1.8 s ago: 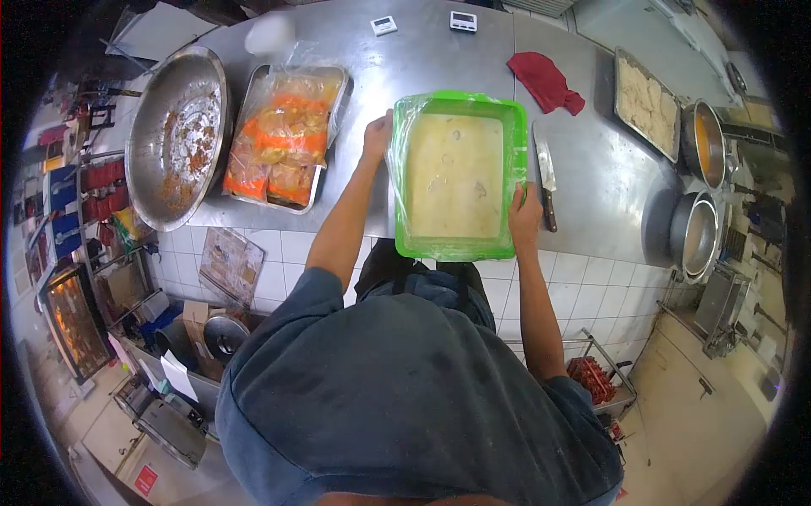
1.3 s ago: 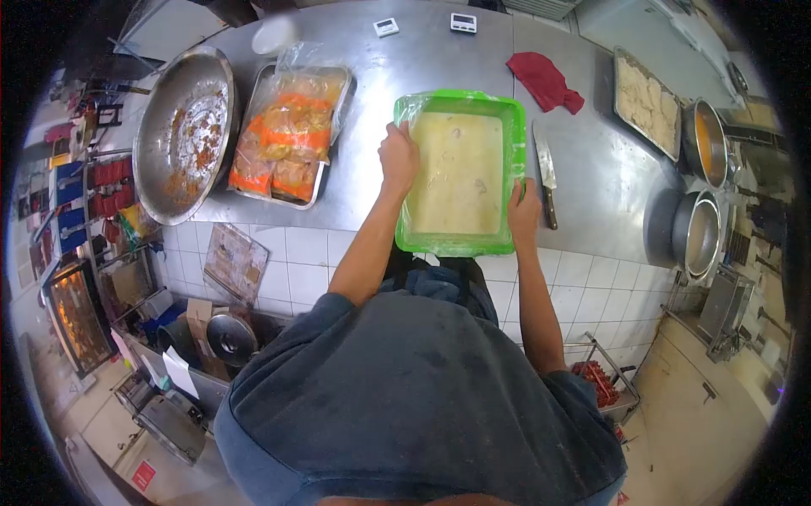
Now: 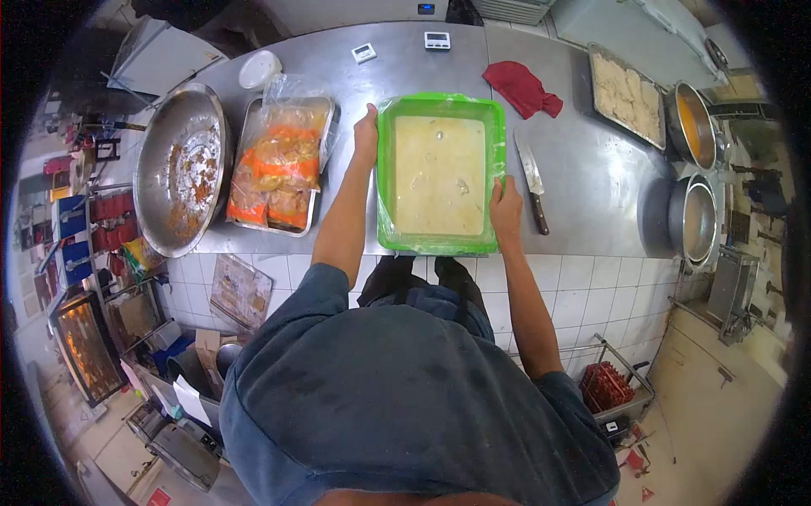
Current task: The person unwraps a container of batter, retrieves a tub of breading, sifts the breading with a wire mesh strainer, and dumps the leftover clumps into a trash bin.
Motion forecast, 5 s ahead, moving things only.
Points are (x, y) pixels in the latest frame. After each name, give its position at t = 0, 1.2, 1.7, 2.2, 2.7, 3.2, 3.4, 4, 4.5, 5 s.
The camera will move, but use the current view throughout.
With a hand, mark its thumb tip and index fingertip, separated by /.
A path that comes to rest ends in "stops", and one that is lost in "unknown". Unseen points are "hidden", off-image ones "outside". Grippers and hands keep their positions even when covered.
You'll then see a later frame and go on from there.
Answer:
green plastic tub of batter: (440, 173) (439, 164) (440, 165) (439, 167) (439, 166) (416, 164) (389, 160) (366, 153) stops
clear plastic wrap: (385, 158) (384, 150) (379, 187) (384, 215) (356, 211) (356, 211) (318, 197) (313, 154) stops
kitchen knife with wooden handle: (532, 181) (532, 181) (532, 181) (532, 181) (532, 181) (532, 181) (532, 181) (532, 181) (541, 184) (619, 183)
left hand: (372, 103)/(385, 122) (387, 95)/(389, 103) (373, 190)/(372, 187) (382, 241)/(379, 233) (368, 219)/(377, 217) (300, 234)/(304, 238) (286, 229)/(285, 231) (303, 234)/(300, 231) (397, 277)/(394, 274) (539, 100)/(509, 75)
right hand: (497, 181)/(501, 183) (496, 171)/(499, 175) (494, 171)/(498, 174) (494, 170)/(499, 173) (496, 171)/(500, 175) (472, 166)/(475, 171) (443, 159)/(447, 162) (488, 185)/(502, 181) (553, 223)/(559, 220) (622, 222)/(622, 220)

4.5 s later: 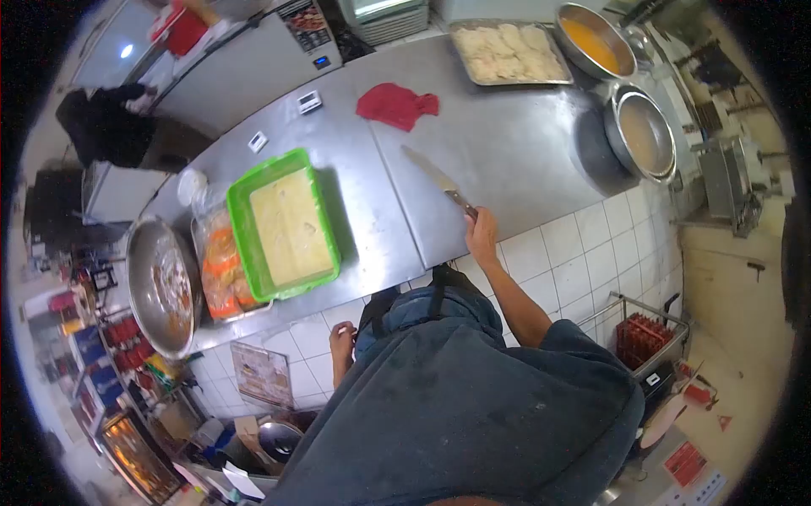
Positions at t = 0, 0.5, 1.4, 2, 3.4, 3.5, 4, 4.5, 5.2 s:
kitchen knife with wooden handle: (445, 185) (521, 142) (609, 174) (405, 79) stops
red cloth: (395, 106) (395, 106) (569, 240) (349, 118) hidden hidden hidden hidden hidden
steel pan of breading: hidden hidden hidden hidden hidden (358, 293) (360, 272) (358, 304) (385, 351)
left hand: (349, 321)/(348, 320) (403, 111)/(367, 103) (569, 234)/(570, 229) (364, 118)/(354, 101) (419, 327)/(409, 330) (425, 327)/(420, 327) (430, 331)/(427, 332) (373, 311)/(367, 315) (418, 374)/(409, 379)
right hand: (469, 216)/(477, 210) (539, 180)/(541, 177) (607, 199)/(605, 197) (432, 90)/(438, 87) (454, 315)/(454, 312) (428, 308)/(429, 307) (385, 247)/(391, 246) (400, 297)/(404, 287) (428, 312)/(424, 303)

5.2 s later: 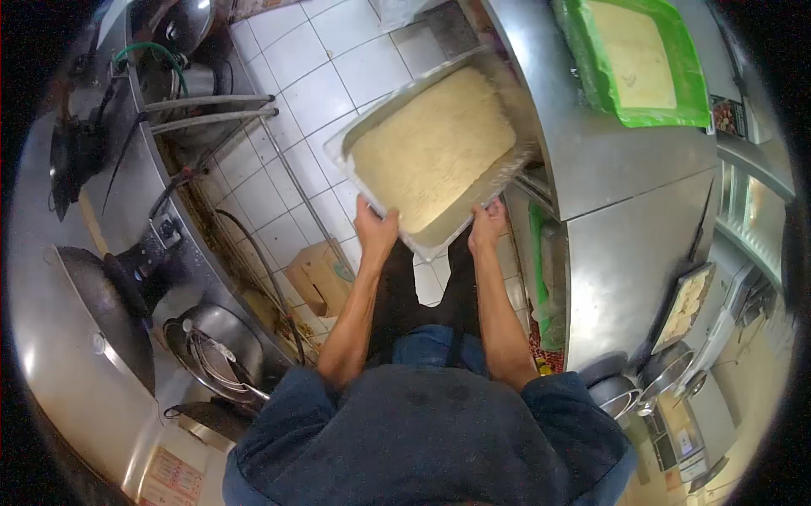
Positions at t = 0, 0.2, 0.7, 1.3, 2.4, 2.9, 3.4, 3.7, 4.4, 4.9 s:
steel pan of breading: (433, 152) (392, 191) (379, 241) (628, 314) (652, 269) (652, 269) (652, 269) (652, 269) (652, 269) (685, 244)
rectangular wire mesh strainer: hidden hidden hidden hidden hidden hidden (538, 344) (532, 382) (676, 385) (710, 291)
left hand: (392, 209)/(375, 192) (353, 268)/(337, 254) (339, 376)/(307, 356) (552, 346)/(551, 316) (428, 274)/(423, 271) (442, 295)/(440, 290) (451, 304)/(450, 300) (457, 309)/(451, 304) (670, 269)/(668, 245) (686, 218)/(698, 195)
right hand: (473, 205)/(484, 197) (441, 233)/(448, 222) (443, 324)/(458, 302) (604, 360)/(616, 352) (519, 344)/(520, 343) (544, 335)/(538, 334) (536, 350)/(535, 351) (508, 400)/(506, 405) (627, 426)/(631, 421) (688, 310)/(698, 314)

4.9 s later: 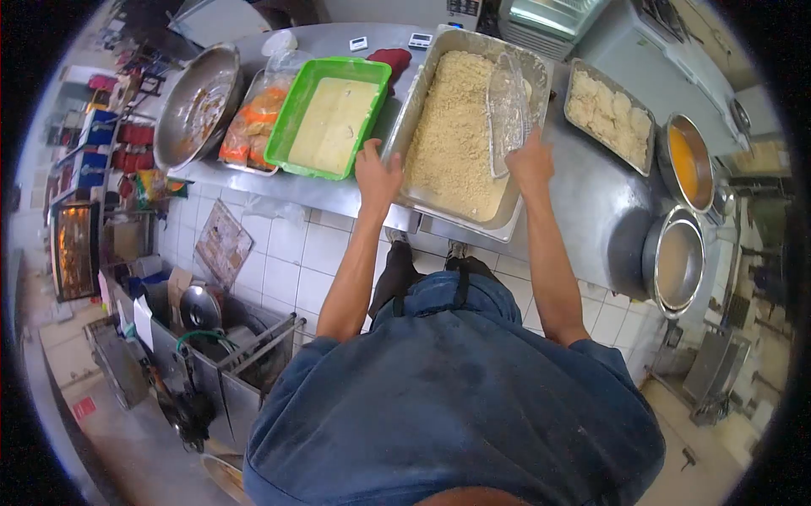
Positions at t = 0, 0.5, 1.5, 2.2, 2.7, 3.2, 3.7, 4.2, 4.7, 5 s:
steel pan of breading: (466, 132) (471, 127) (473, 118) (473, 119) (465, 119) (465, 128) (467, 129) (460, 130) (444, 128) (444, 128)
rectangular wire mesh strainer: (508, 114) (516, 91) (519, 132) (473, 103) (475, 109) (485, 123) (470, 140) (465, 142) (466, 148) (480, 143)
left hand: (396, 156)/(380, 142) (403, 157)/(396, 142) (429, 157)/(439, 111) (414, 166)/(409, 125) (399, 155)/(400, 118) (401, 170)/(396, 139) (402, 176)/(396, 142) (386, 187)/(370, 167) (307, 289)/(311, 290) (275, 281)/(278, 282)
right hand: (517, 150)/(536, 132) (522, 100)/(532, 98) (541, 152)/(540, 148) (496, 126)/(493, 119) (505, 128)/(503, 124) (506, 153)/(505, 147) (499, 159)/(498, 155) (490, 162)/(489, 158) (489, 177)/(492, 171) (484, 181)/(490, 171)

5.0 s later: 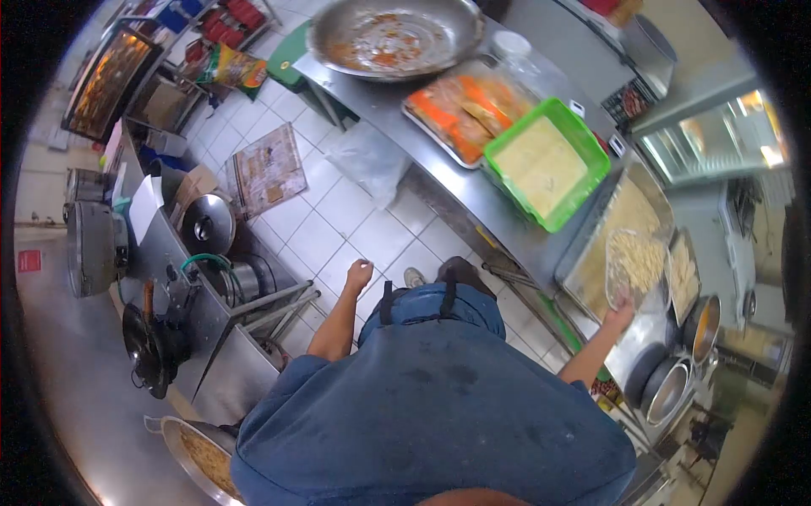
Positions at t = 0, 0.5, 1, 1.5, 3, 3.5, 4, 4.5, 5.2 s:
rectangular wire mesh strainer: (635, 268) (602, 157) (392, 26) (332, 1) (289, 42) (290, 39) (279, 29) (313, 52) (668, 277)
green trash bin lid: (291, 56) (291, 56) (291, 56) (299, 45) outside outside outside (291, 54) (291, 54)
left hand: (371, 263)/(369, 263) (314, 183)/(315, 185) (261, 111)/(268, 120) (277, 70)/(286, 75) outside outside outside (273, 79)/(273, 78) (500, 255)/(498, 254)
right hand: (626, 295)/(627, 288) (598, 192)/(596, 185) (394, 37)/(403, 42) (310, 5)/(336, 5) (297, 44)/(293, 40) (294, 42)/(291, 39) (277, 45)/(284, 40) (308, 91)/(330, 87) (655, 310)/(668, 308)

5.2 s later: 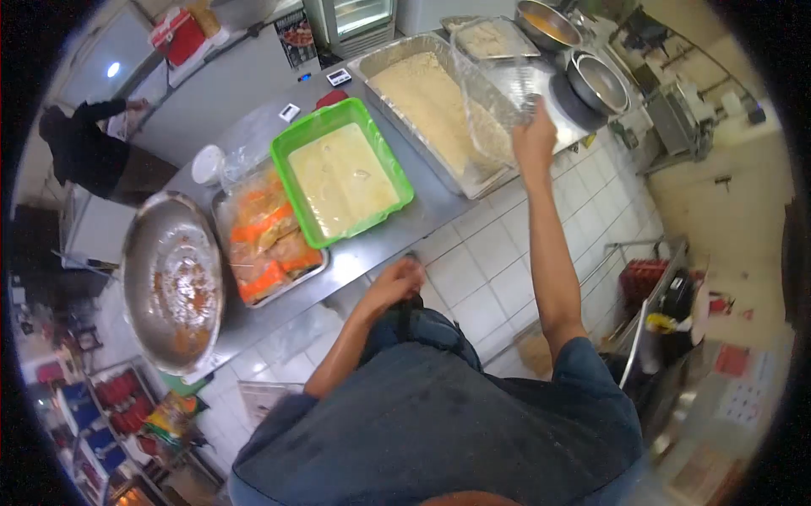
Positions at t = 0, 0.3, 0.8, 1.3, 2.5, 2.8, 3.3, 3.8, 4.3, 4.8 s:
steel pan of breading: (431, 111) (442, 105) (462, 97) (469, 96) (480, 79) (479, 76) (482, 77) (470, 92) (467, 100) (469, 116)
rectangular wire mesh strainer: (497, 89) (464, 61) (474, 79) (473, 82) (491, 98) (470, 96) (456, 99) (472, 93) (495, 112) (501, 120)
left hand: (420, 273)/(418, 269) (461, 169)/(434, 166) (469, 130)/(462, 134) (470, 130)/(465, 131) (483, 97)/(471, 94) (487, 99)/(475, 96) (485, 105)/(476, 104) (461, 125)/(455, 127) (468, 143)/(464, 156) (485, 158)/(480, 167)
right hand: (529, 118)/(531, 100) (478, 73)/(479, 64) (489, 91)/(487, 83) (498, 89)/(495, 84) (515, 98)/(507, 94) (495, 100)/(487, 95) (483, 100)/(474, 97) (500, 91)/(492, 86) (521, 117)/(516, 110) (529, 120)/(522, 113)

